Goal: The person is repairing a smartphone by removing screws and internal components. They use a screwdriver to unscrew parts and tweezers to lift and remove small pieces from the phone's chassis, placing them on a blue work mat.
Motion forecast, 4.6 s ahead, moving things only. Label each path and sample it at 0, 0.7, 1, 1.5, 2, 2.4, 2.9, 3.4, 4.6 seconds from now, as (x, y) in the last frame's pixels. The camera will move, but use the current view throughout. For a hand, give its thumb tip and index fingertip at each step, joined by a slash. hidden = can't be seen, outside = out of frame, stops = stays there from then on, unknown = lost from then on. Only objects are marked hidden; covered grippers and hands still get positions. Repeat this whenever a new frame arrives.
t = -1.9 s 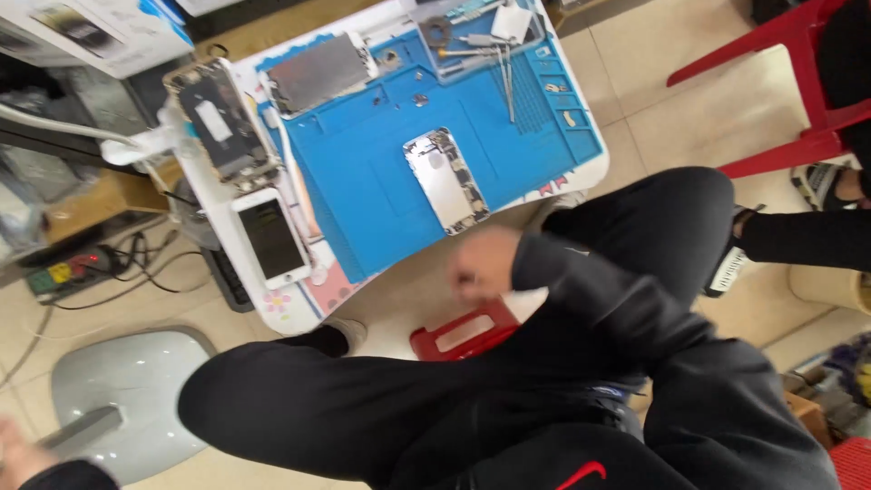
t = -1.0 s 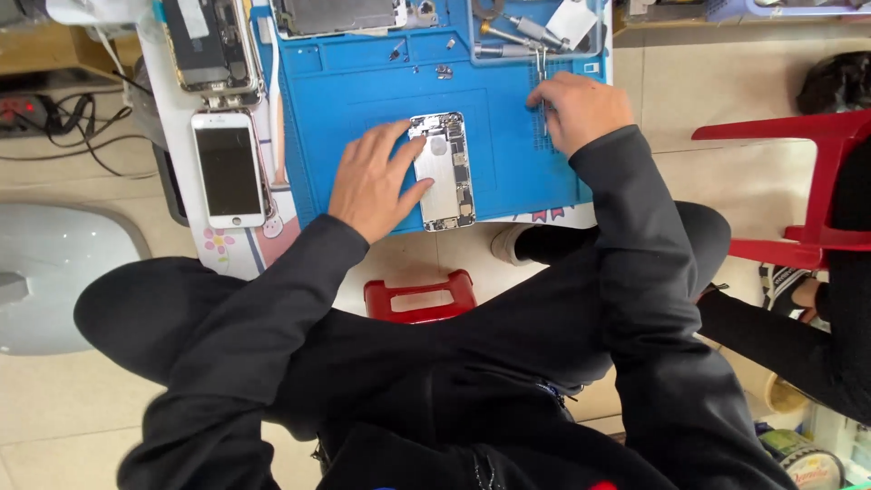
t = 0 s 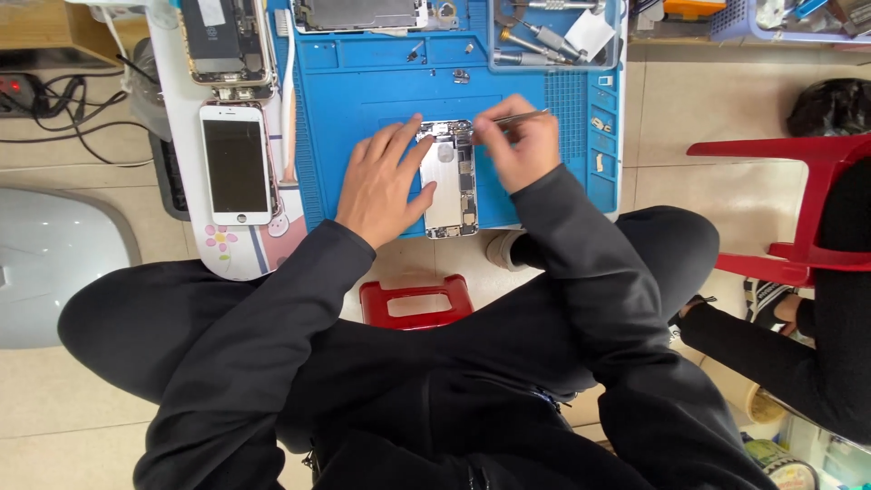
metal tweezers: (512, 120) (481, 129) stops
right hand: (477, 117)/(477, 124) (457, 127)/(456, 130) stops

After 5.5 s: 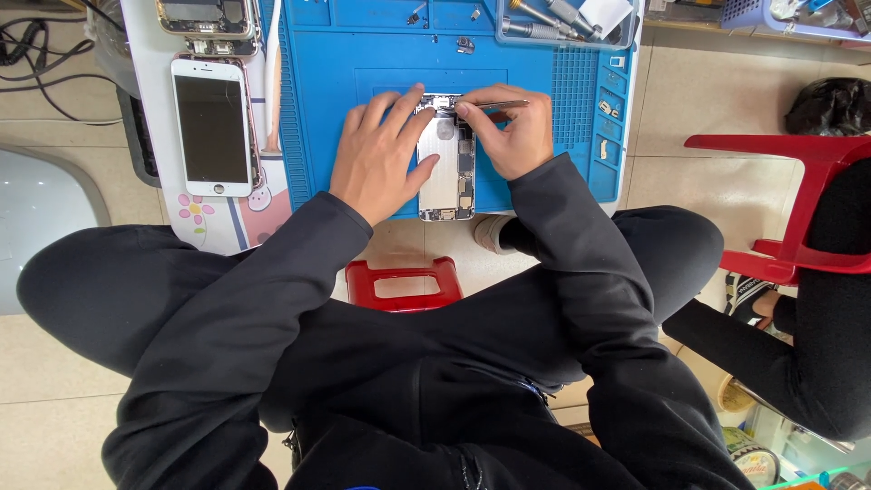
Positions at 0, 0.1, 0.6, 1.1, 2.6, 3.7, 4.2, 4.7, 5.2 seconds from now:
metal tweezers: (493, 105) (493, 105) (494, 105) (493, 103) (524, 72) stops
grey precision screwdriver: (563, 11) (563, 11) (563, 11) (563, 11) (564, 9) (533, 75) (478, 77) (468, 82) (468, 82)
right hand: (460, 105)/(458, 101) (460, 106)/(457, 101) (461, 104)/(459, 102) (460, 103)/(460, 103) (577, 11)/outside (513, 80)/(519, 71) (465, 88)/(464, 71) (457, 95)/(453, 77) (455, 95)/(452, 78)

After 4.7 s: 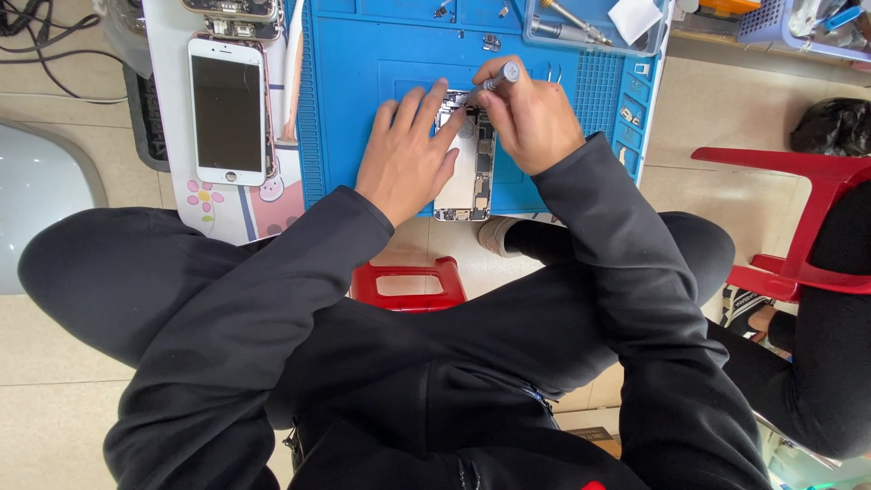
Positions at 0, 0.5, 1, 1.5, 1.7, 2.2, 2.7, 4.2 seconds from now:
grey precision screwdriver: (495, 82) (495, 82) (491, 88) (483, 98) (474, 98) (473, 92) (475, 98) (588, 8)
right hand: (483, 94)/(480, 75) (481, 94)/(479, 76) (475, 101)/(476, 83) (460, 101)/(475, 78) (483, 76)/(471, 62) (465, 84)/(472, 75) (486, 84)/(474, 69) (598, 6)/(601, 4)

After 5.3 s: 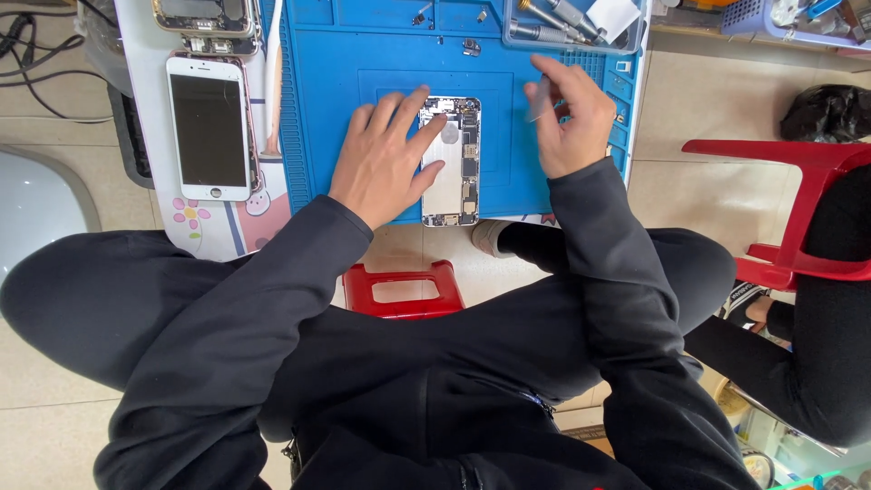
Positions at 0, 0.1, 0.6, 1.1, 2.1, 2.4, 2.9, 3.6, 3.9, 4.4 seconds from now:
metal tweezers: (540, 101) (566, 67) (518, 64) (525, 64) (500, 111) (500, 109) (502, 107) (506, 103) (507, 103) (523, 155)
left hand: (440, 160)/(440, 119) (440, 159)/(440, 118) (441, 160)/(440, 117) (441, 160)/(441, 117) (442, 161)/(441, 116) (440, 161)/(440, 116) (439, 158)/(437, 118) (436, 122)/(432, 123) stops
right hand: (533, 81)/(533, 61) (531, 74)/(523, 86) (490, 58)/(491, 56) (494, 57)/(493, 64) (467, 109)/(466, 108) (467, 107)/(466, 109) (469, 107)/(466, 110) (468, 110)/(466, 115) (471, 107)/(471, 109) (480, 139)/(489, 134)

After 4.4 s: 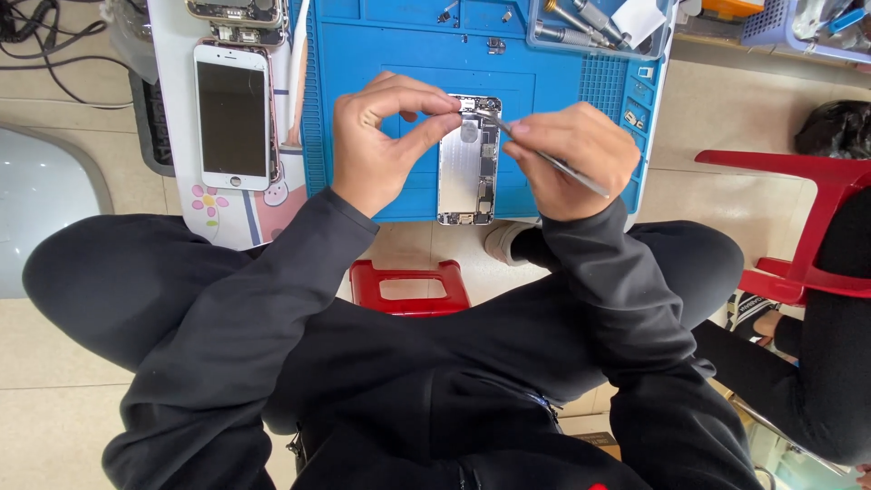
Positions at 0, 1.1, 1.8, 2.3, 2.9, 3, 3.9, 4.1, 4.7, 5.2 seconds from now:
metal tweezers: (547, 157) (519, 168) (503, 80) (481, 76) (484, 76) (485, 76) (507, 75) (544, 103) (559, 130) (559, 130)
left hand: (458, 115)/(453, 114) (462, 125)/(459, 127) (454, 159)/(442, 111) (455, 159)/(444, 112) (455, 160)/(445, 113) (455, 159)/(446, 112) (454, 157)/(445, 109) (440, 145)/(441, 102) (442, 124)/(440, 108) (435, 128)/(449, 108)
right hand: (504, 139)/(514, 134) (488, 155)/(485, 150) (483, 75)/(481, 76) (467, 74)/(466, 73) (469, 75)/(467, 74) (470, 75)/(468, 73) (484, 72)/(484, 67) (530, 82)/(522, 85) (556, 112)/(525, 110) (590, 6)/(604, 1)

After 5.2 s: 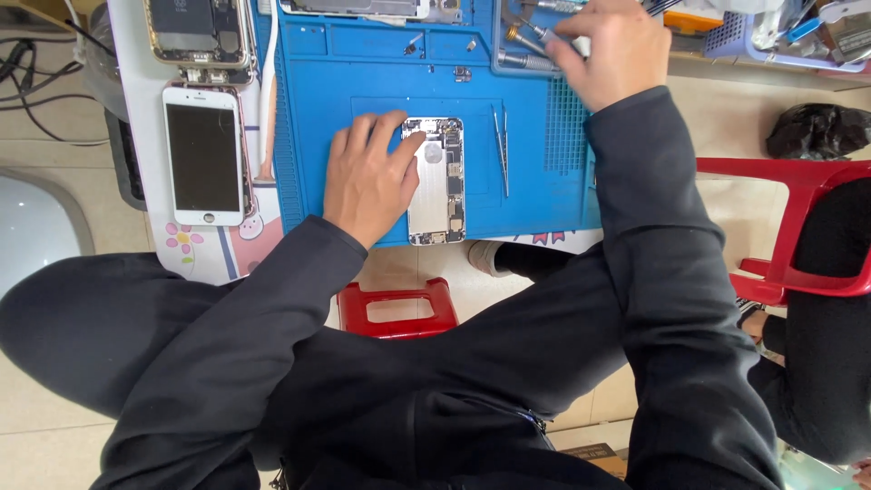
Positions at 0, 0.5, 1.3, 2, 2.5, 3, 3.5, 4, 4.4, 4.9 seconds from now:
grey precision screwdriver: (548, 37) (528, 55) (496, 84) (448, 104) (446, 108) (445, 113) (432, 104) (436, 118) (421, 123) (419, 125)
left hand: (407, 155)/(419, 136) (408, 159)/(425, 132) (425, 181)/(417, 135) stops
right hand: (550, 34)/(563, 28) (552, 49)/(567, 37) (469, 92)/(470, 86) (428, 113)/(428, 108) (425, 119)/(426, 110) (411, 119)/(423, 114) (424, 96)/(432, 101) (428, 106)/(415, 91) stops

